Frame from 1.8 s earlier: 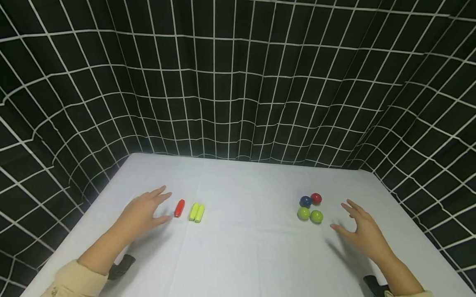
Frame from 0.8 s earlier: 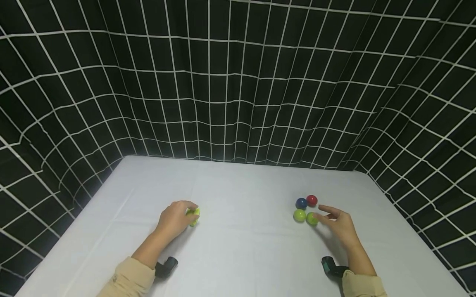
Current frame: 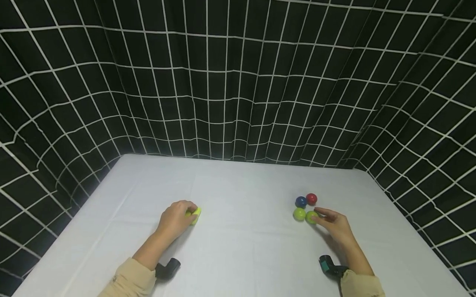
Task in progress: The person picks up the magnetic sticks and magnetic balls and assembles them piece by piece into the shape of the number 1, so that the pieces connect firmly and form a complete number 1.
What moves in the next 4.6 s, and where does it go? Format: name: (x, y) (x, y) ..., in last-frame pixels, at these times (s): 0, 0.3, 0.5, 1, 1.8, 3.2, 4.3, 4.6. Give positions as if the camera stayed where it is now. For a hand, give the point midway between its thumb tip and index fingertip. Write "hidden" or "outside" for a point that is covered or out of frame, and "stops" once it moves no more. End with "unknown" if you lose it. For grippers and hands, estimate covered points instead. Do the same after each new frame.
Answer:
yellow-green magnetic stick: (196, 215) (198, 214) (199, 216) (200, 218) (216, 215) (244, 221) stops
left hand: (201, 214) (202, 216) (203, 218) (204, 221) (223, 217) (250, 222) stops

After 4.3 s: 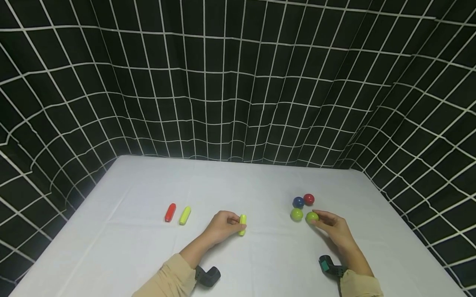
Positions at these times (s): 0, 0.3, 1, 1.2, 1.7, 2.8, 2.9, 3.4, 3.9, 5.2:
green magnetic ball: (312, 218) (312, 218) (313, 211) (310, 209) (299, 203) (263, 199) (261, 199) (251, 199) (245, 200) (243, 206)
right hand: (317, 215) (317, 215) (318, 209) (316, 207) (305, 202) (268, 198) (266, 198) (255, 197) (249, 199) (247, 206)

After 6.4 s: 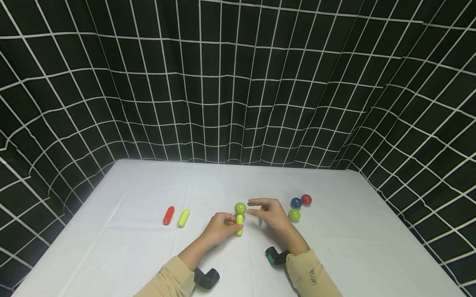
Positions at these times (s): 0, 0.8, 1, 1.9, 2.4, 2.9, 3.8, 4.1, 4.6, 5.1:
green magnetic ball: (294, 215) (294, 215) (294, 215) (294, 215) (293, 216) (292, 217) (281, 222) (275, 225) (260, 233) (249, 239)
right hand: (253, 206) (280, 212) (289, 212) (302, 213) (298, 215) (296, 216) (285, 222) (279, 225) (263, 233) (252, 239)

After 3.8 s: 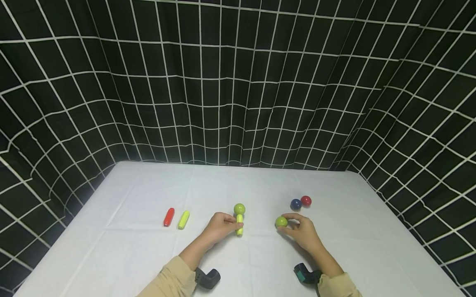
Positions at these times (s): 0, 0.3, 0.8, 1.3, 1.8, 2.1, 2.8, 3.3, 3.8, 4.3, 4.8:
green magnetic ball: (281, 223) (275, 226) (260, 234) (249, 240) (242, 241) stops
left hand: (245, 225) (246, 226) (246, 226) (246, 226) (246, 226) (246, 226) (246, 225) (245, 225) (241, 221) (208, 208) (189, 209)
right hand: (285, 223) (279, 226) (262, 234) (252, 240) (245, 242) stops

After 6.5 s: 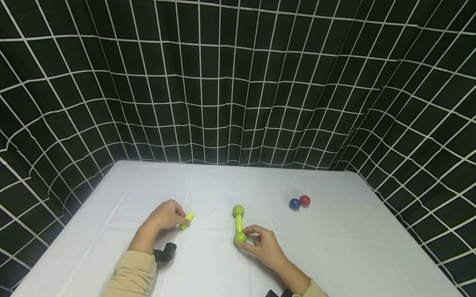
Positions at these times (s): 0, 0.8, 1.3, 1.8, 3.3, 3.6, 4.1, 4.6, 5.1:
yellow-green magnetic stick: (239, 224) (239, 220) (238, 215) stops
yellow-green magnetic stick: (187, 220) (198, 221) (208, 227) (216, 233) (228, 239) (230, 240) (235, 243) stops
green magnetic ball: (238, 211) (238, 207) (237, 204) stops
green magnetic ball: (239, 238) (240, 235) (239, 229) stops
left hand: (191, 222) (203, 222) (212, 228) (222, 235) (233, 241) (235, 243) (241, 246) stops
right hand: (244, 240) (244, 234) (243, 230) (242, 227) stops

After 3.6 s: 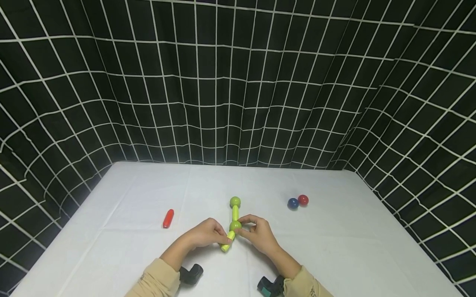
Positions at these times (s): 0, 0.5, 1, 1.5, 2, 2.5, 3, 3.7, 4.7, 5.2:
left hand: (234, 243) (240, 246) stops
right hand: (241, 227) (241, 226) (242, 225) (242, 224) (258, 212) (282, 199) (303, 192) (309, 197) stops

